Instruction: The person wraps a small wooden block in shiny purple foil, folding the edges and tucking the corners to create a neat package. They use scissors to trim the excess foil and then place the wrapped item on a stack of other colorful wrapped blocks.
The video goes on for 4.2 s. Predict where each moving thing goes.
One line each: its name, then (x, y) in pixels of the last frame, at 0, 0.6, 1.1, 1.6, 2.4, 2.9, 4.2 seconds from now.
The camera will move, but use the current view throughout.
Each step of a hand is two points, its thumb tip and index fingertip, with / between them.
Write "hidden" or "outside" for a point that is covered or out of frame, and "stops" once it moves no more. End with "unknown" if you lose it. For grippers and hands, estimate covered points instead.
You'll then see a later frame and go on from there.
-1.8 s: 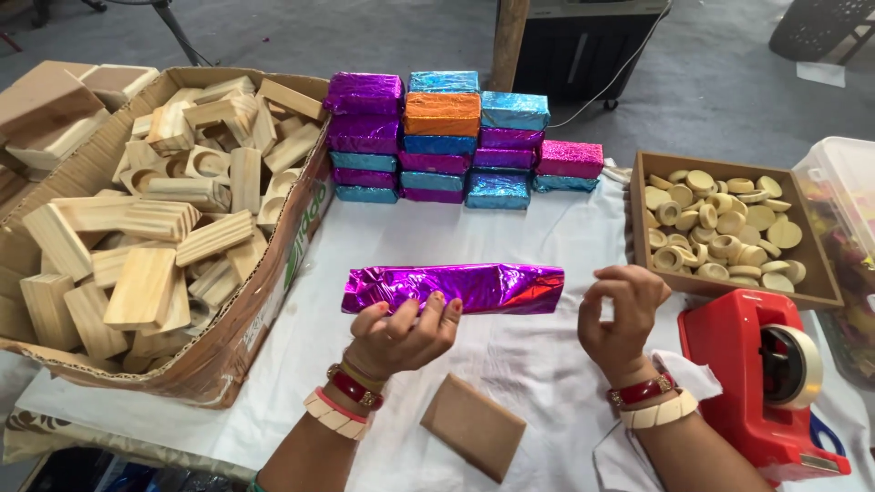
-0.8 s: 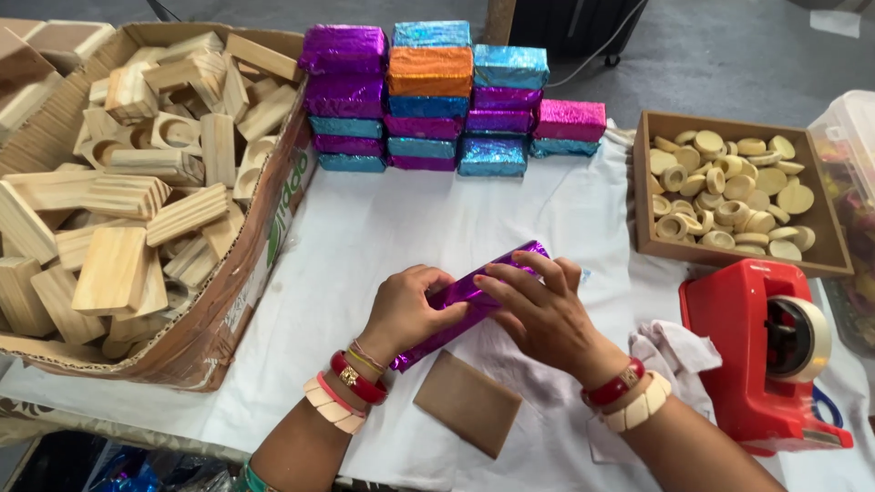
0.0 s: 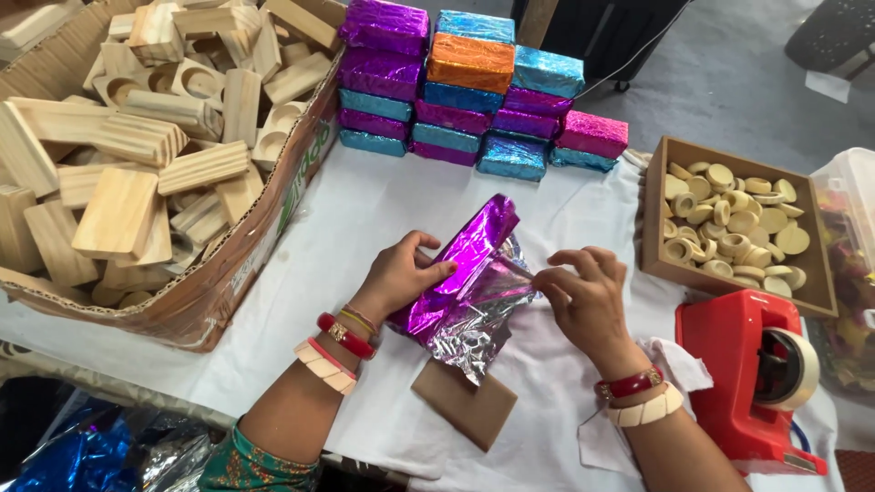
purple and silver foil sheet: (465, 284) (481, 282) (468, 271) (470, 279) (463, 277) (474, 284) (500, 299)
left hand: (455, 267)/(437, 246) (459, 282)/(445, 237) (422, 239)/(412, 224) (426, 260)/(410, 220) (403, 237)/(391, 224) (425, 268)/(415, 228) (468, 297)/(475, 277)
right hand: (539, 282)/(537, 281) (541, 288)/(536, 288) (549, 291)/(545, 292) (551, 292)/(547, 289) (553, 288)/(549, 284) (553, 292)/(551, 290) (577, 272)/(573, 265)

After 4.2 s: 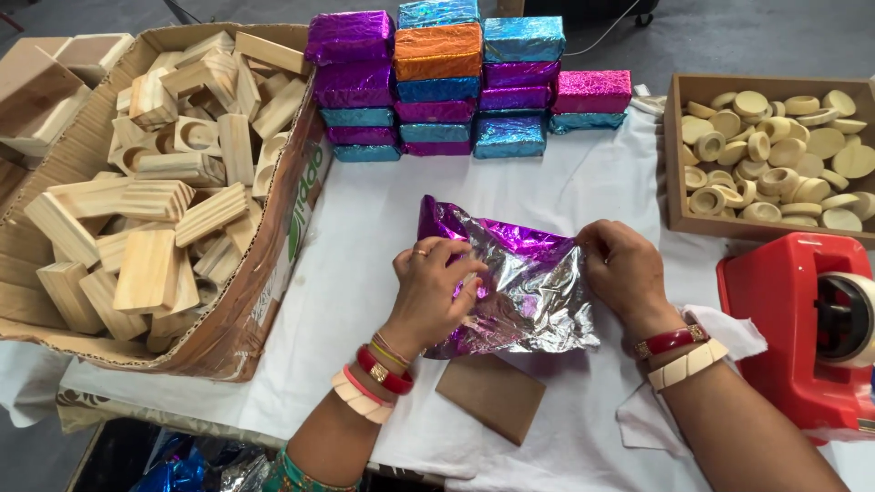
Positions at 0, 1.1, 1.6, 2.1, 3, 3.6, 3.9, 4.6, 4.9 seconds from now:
purple and silver foil sheet: (509, 284) (439, 249) (429, 238) (428, 243) (446, 257) (435, 256) (433, 258) (447, 256) (446, 256)
blue-handled scissors: hidden hidden hidden outside outside (581, 409) (574, 396) (569, 387) (571, 378)
left hand: (475, 287)/(477, 267) (403, 246)/(359, 202) (450, 214)/(449, 195) (427, 263)/(425, 237) (537, 307)/(525, 247) (556, 316)/(545, 241) (557, 325)/(554, 240) (567, 321)/(557, 231) (570, 330)/(555, 230)
right hand: (589, 244)/(583, 237) (574, 256)/(571, 245) outside (868, 369)/outside outside (608, 417)/(600, 429) (608, 401)/(596, 410) (599, 393)/(590, 396) (606, 385)/(594, 391)

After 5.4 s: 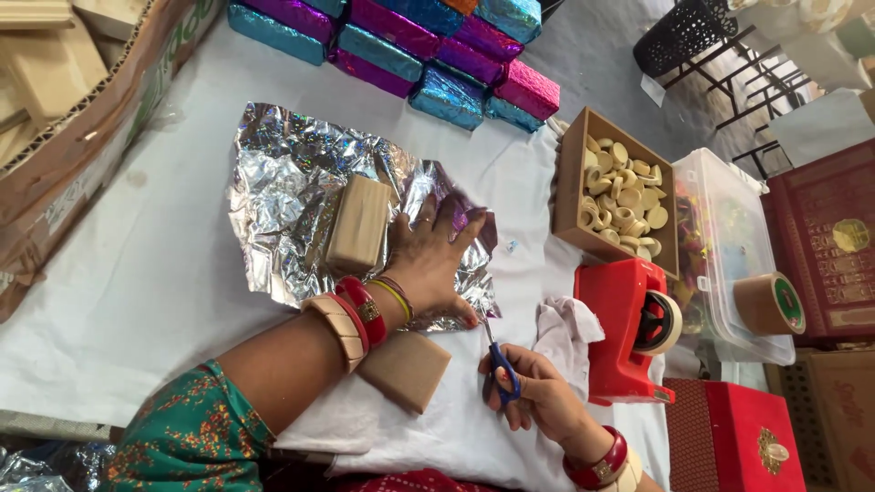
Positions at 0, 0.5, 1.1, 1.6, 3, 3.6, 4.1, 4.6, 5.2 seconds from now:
blue-handled scissors: (498, 364) (498, 358) (505, 357) (504, 349) (504, 327) (499, 315) (497, 310) (501, 304) (501, 298)
right hand: (500, 367)/(484, 370) (501, 360)/(487, 369) (507, 358)/(492, 364) (501, 357)/(494, 360) (505, 326)/(492, 335) (500, 317)/(493, 327) (495, 313)/(490, 322) (499, 301)/(492, 314) (496, 300)/(488, 304)

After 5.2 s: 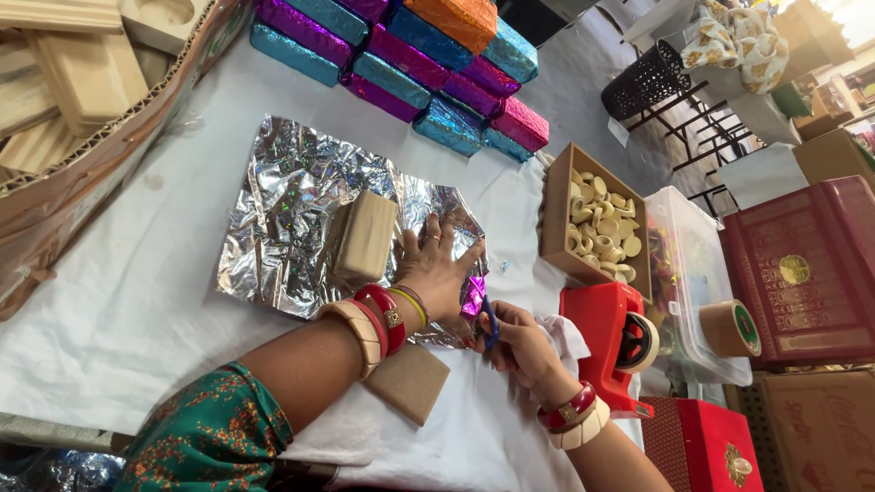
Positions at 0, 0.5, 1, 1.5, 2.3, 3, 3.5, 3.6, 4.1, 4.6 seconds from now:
purple and silver foil sheet: (353, 232) (355, 229) (353, 231) (355, 236) (379, 236) (359, 234) (362, 233) (366, 235) (367, 234) (366, 243)
blue-handled scissors: (488, 314) (490, 308) (492, 301) (493, 294) (494, 287) (489, 295) (550, 256) (553, 259) (530, 273) (499, 283)
long purple foil strip: hidden hidden hidden hidden hidden hidden (588, 266) (593, 279) (626, 355) (669, 453)
left hand: (461, 339)/(479, 239) (461, 336)/(483, 235) (465, 345)/(478, 226) (465, 342)/(472, 226) (469, 347)/(473, 231) (464, 349)/(470, 236) (463, 347)/(468, 246) (465, 349)/(471, 235) (465, 345)/(470, 227) (484, 302)/(457, 227)
right hand: (484, 316)/(476, 320) (485, 305)/(477, 310) (487, 297)/(479, 302) (488, 292)/(484, 300) (491, 283)/(486, 289) (489, 295)/(485, 297) (571, 257)/(535, 244) (581, 259)/(528, 246) (527, 287)/(547, 260) (497, 305)/(511, 284)

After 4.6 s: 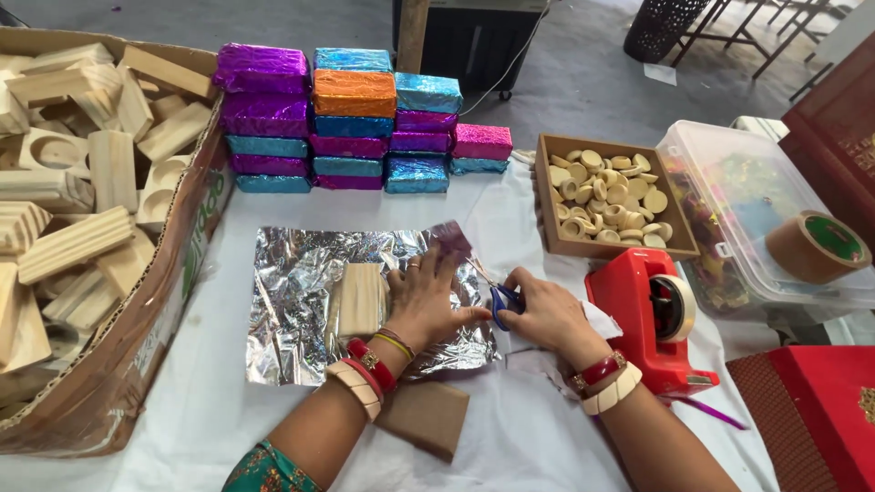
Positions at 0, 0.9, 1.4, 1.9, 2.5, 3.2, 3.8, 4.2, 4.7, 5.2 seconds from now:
blue-handled scissors: (498, 292) (490, 286) (489, 283) (484, 280) (482, 275) (480, 268) (481, 264) (521, 248) (522, 259) (524, 269)
small purple foil scrap: hidden hidden hidden hidden hidden hidden (458, 228) (508, 219) (506, 228) (504, 237)
left hand: (491, 315)/(449, 255) (489, 348)/(455, 251) (489, 351)/(455, 255) (488, 349)/(456, 255) (484, 349)/(460, 255) (485, 357)/(463, 259) (487, 357)/(464, 259) (491, 355)/(467, 259) (485, 348)/(461, 261) (468, 316)/(438, 266)
right hand: (501, 314)/(513, 289) (494, 305)/(505, 279) (493, 301)/(504, 278) (490, 298)/(500, 275) (486, 292)/(498, 271) (482, 286)/(494, 268) (484, 280)/(494, 265) (520, 265)/(534, 255) (462, 254)/(473, 220) (439, 248)/(439, 249)

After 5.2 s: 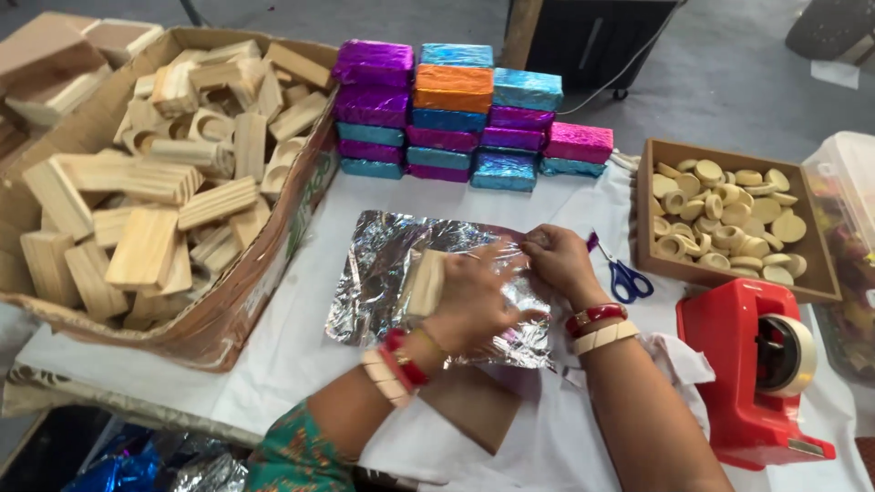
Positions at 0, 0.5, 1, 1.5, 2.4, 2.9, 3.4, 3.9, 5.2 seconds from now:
purple and silver foil sheet: (440, 288) (442, 289) (454, 287) (447, 283) (432, 279) (419, 284) (431, 293) (443, 285) (448, 270)
small wooden block: (428, 283) (446, 285) (453, 281) (450, 285) (437, 289) (437, 289) (448, 300) (451, 293) (449, 273)
left hand: (543, 318)/(518, 261) (453, 301)/(416, 256) (433, 299)/(457, 262) (433, 302)/(462, 266) (527, 378)/(525, 330) (530, 344)/(543, 329) (441, 314)/(463, 262) (439, 304)/(442, 269) (428, 237)/(427, 235)
right hand: (524, 243)/(525, 244) (517, 248)/(520, 246) (522, 249)/(518, 245) (520, 249)/(516, 244) (507, 253)/(502, 237) (507, 286)/(487, 258) (528, 259)/(521, 251) (506, 276)/(509, 204) (474, 283)/(469, 249)

